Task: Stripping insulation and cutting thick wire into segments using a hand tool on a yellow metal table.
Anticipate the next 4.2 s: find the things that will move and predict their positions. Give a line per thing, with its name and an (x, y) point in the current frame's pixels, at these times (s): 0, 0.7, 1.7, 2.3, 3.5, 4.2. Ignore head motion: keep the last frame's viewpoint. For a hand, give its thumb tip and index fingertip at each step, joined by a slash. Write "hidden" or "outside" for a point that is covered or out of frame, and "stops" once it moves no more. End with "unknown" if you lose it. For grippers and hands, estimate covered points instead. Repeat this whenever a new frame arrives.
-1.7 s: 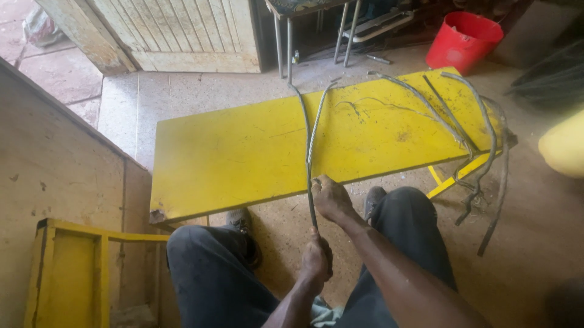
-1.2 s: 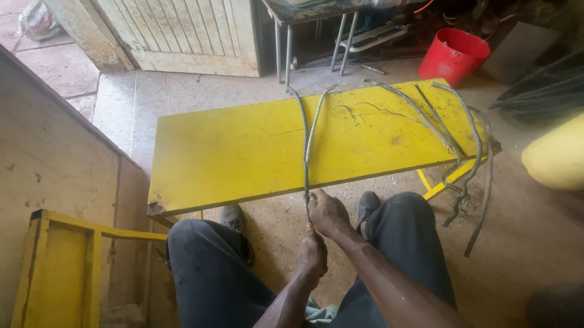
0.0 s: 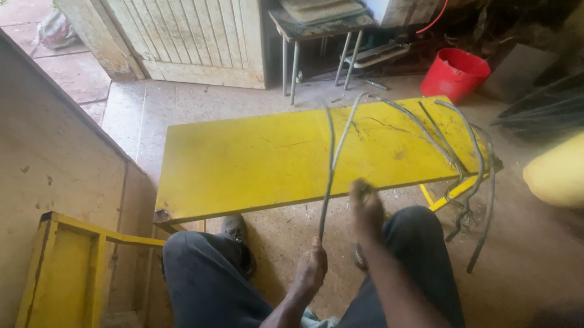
thick stranded cable with peeling black insulation: (330, 178) (326, 205) (314, 196) (335, 156) (330, 175) (327, 174)
small metal cutting tool: (363, 189) hidden hidden hidden (340, 182) (333, 180)
left hand: (315, 237)/(322, 271) (316, 220)/(333, 244) (312, 238)/(313, 244) (320, 239)/(324, 261) (323, 224)/(338, 237) (318, 222)/(334, 234)
right hand: (356, 181)/(348, 198) (323, 196)/(321, 203) (319, 201)/(312, 213) (359, 107)/(346, 119) (338, 177)/(341, 175) (334, 175)/(333, 178)

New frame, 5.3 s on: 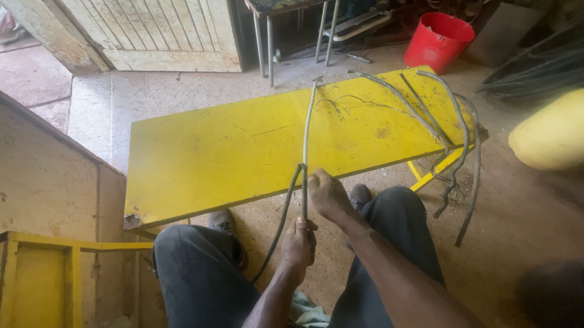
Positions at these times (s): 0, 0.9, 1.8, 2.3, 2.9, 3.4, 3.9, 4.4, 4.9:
thick stranded cable with peeling black insulation: (305, 167) (307, 167) (306, 167) (305, 167) (296, 167) (297, 166) (315, 162) (344, 164) (266, 193)
small metal cutting tool: (314, 180) (313, 184) (312, 189) (313, 192) (308, 205) (314, 207) (362, 169) hidden hidden
left hand: (301, 217)/(318, 227) (305, 217)/(322, 232) (304, 216)/(326, 228) (303, 215)/(325, 223) (298, 214)/(324, 215) (297, 216)/(314, 237) (302, 228)/(307, 256) (318, 234)/(333, 259) (271, 216)/(289, 221)
right hand: (311, 175)/(310, 179) (311, 180)/(312, 184) (311, 186)/(312, 189) (310, 194)/(311, 196) (306, 203)/(307, 205) (306, 205)/(308, 207) (357, 163)/(351, 174) (352, 154)/(336, 160) (267, 217)/(272, 234)

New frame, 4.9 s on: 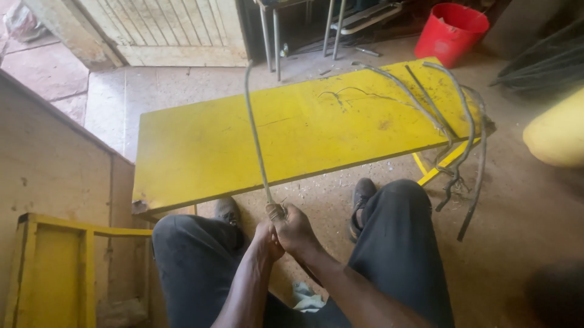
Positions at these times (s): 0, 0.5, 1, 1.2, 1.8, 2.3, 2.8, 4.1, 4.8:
thick stranded cable with peeling black insulation: (266, 182) (275, 186) (328, 139) (330, 125) (298, 164) (300, 166) (307, 161) (325, 156) (295, 159)
small metal cutting tool: hidden hidden hidden hidden (325, 167) (312, 186) (314, 181) (327, 178) (304, 182)
left hand: (270, 204)/(289, 211) (265, 217)/(272, 228) (272, 207)/(293, 213) (306, 223)/(323, 225) (298, 214)/(310, 227) (297, 213)/(312, 229) (302, 210)/(315, 228) (317, 208)/(324, 224) (292, 211)/(313, 228)
right hand: (265, 205)/(270, 222) (271, 217)/(264, 224) (317, 164)/(304, 173) (329, 139)/(318, 146) (323, 161)/(323, 175) (310, 181)/(309, 190) (309, 180)/(314, 179) (322, 183)/(324, 187) (304, 179)/(301, 187)

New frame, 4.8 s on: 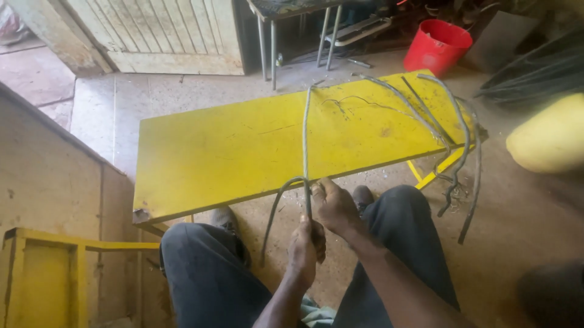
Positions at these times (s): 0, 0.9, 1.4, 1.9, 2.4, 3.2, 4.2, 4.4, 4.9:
thick stranded cable with peeling black insulation: (306, 164) (312, 162) (311, 160) (311, 160) (306, 161) (302, 162) (346, 167) (298, 164) (277, 183)
small metal cutting tool: (316, 187) (322, 195) (320, 200) (321, 204) (317, 209) (315, 213) hidden hidden hidden
left hand: (304, 216)/(326, 233) (310, 217)/(331, 238) (308, 217)/(335, 227) (311, 216)/(335, 219) (306, 215)/(334, 223) (305, 217)/(323, 219) (316, 227)/(336, 246) (295, 204)/(304, 216) (289, 238)/(285, 235)
right hand: (316, 184)/(313, 192) (321, 191)/(318, 200) (319, 200)/(316, 208) (318, 203)/(315, 205) (315, 207)/(314, 207) (310, 213)/(319, 201) (346, 169)/(336, 174) (304, 202)/(297, 213) (286, 229)/(281, 233)

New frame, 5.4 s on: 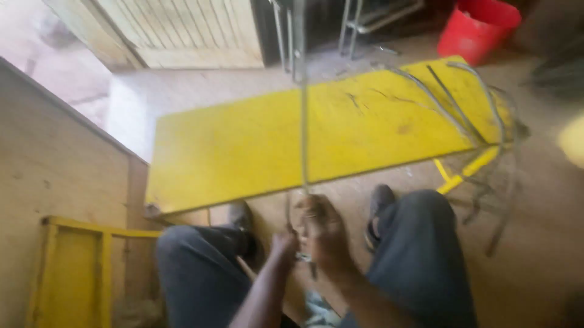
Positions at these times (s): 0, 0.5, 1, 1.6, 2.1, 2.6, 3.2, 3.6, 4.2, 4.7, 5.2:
thick stranded cable with peeling black insulation: (305, 159) (324, 175) (298, 167) (301, 163) (284, 149) (292, 153) (305, 152) (304, 152) (293, 154) (296, 154) (299, 157)
small metal cutting tool: hidden hidden (325, 199) (324, 211) (321, 211) (325, 205) (319, 198) (316, 197) (311, 196) (315, 199) (314, 202)
left hand: (289, 221)/(292, 229) (313, 237)/(333, 252) (283, 223)/(313, 223) (294, 210)/(309, 206) (287, 204)/(302, 196) (313, 216)/(320, 200) (323, 211)/(334, 208) (321, 209)/(332, 208) (303, 193)/(322, 206) (299, 186)/(313, 189) (300, 182)/(314, 197)
right hand: (310, 192)/(299, 201) (330, 160)/(319, 165) (318, 198)/(319, 202) (318, 216)/(317, 222) (313, 210)/(323, 202) (319, 202)/(323, 202) (311, 201)/(315, 204) (310, 201)/(312, 201) (304, 201)/(306, 201) (307, 201)/(311, 202) (305, 204)/(308, 206)

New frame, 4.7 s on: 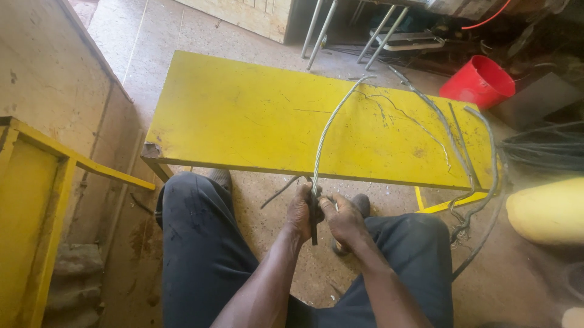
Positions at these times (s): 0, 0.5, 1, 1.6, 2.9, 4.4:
thick stranded cable with peeling black insulation: (319, 150) (320, 154) (319, 153) (319, 155) (328, 159) (304, 153)
small metal cutting tool: (328, 200) (327, 203) (323, 206) (323, 217) (328, 231) (373, 213)
left hand: (313, 182)/(324, 189) (314, 179)/(322, 197) (317, 176)/(322, 194) (314, 183)/(321, 200) (324, 189)/(326, 207) (326, 187)/(333, 201)
right hand: (321, 200)/(320, 202) (321, 202)/(318, 205) (320, 207)/(319, 208) (322, 222)/(319, 223) (329, 237)/(325, 235) (361, 210)/(362, 217)

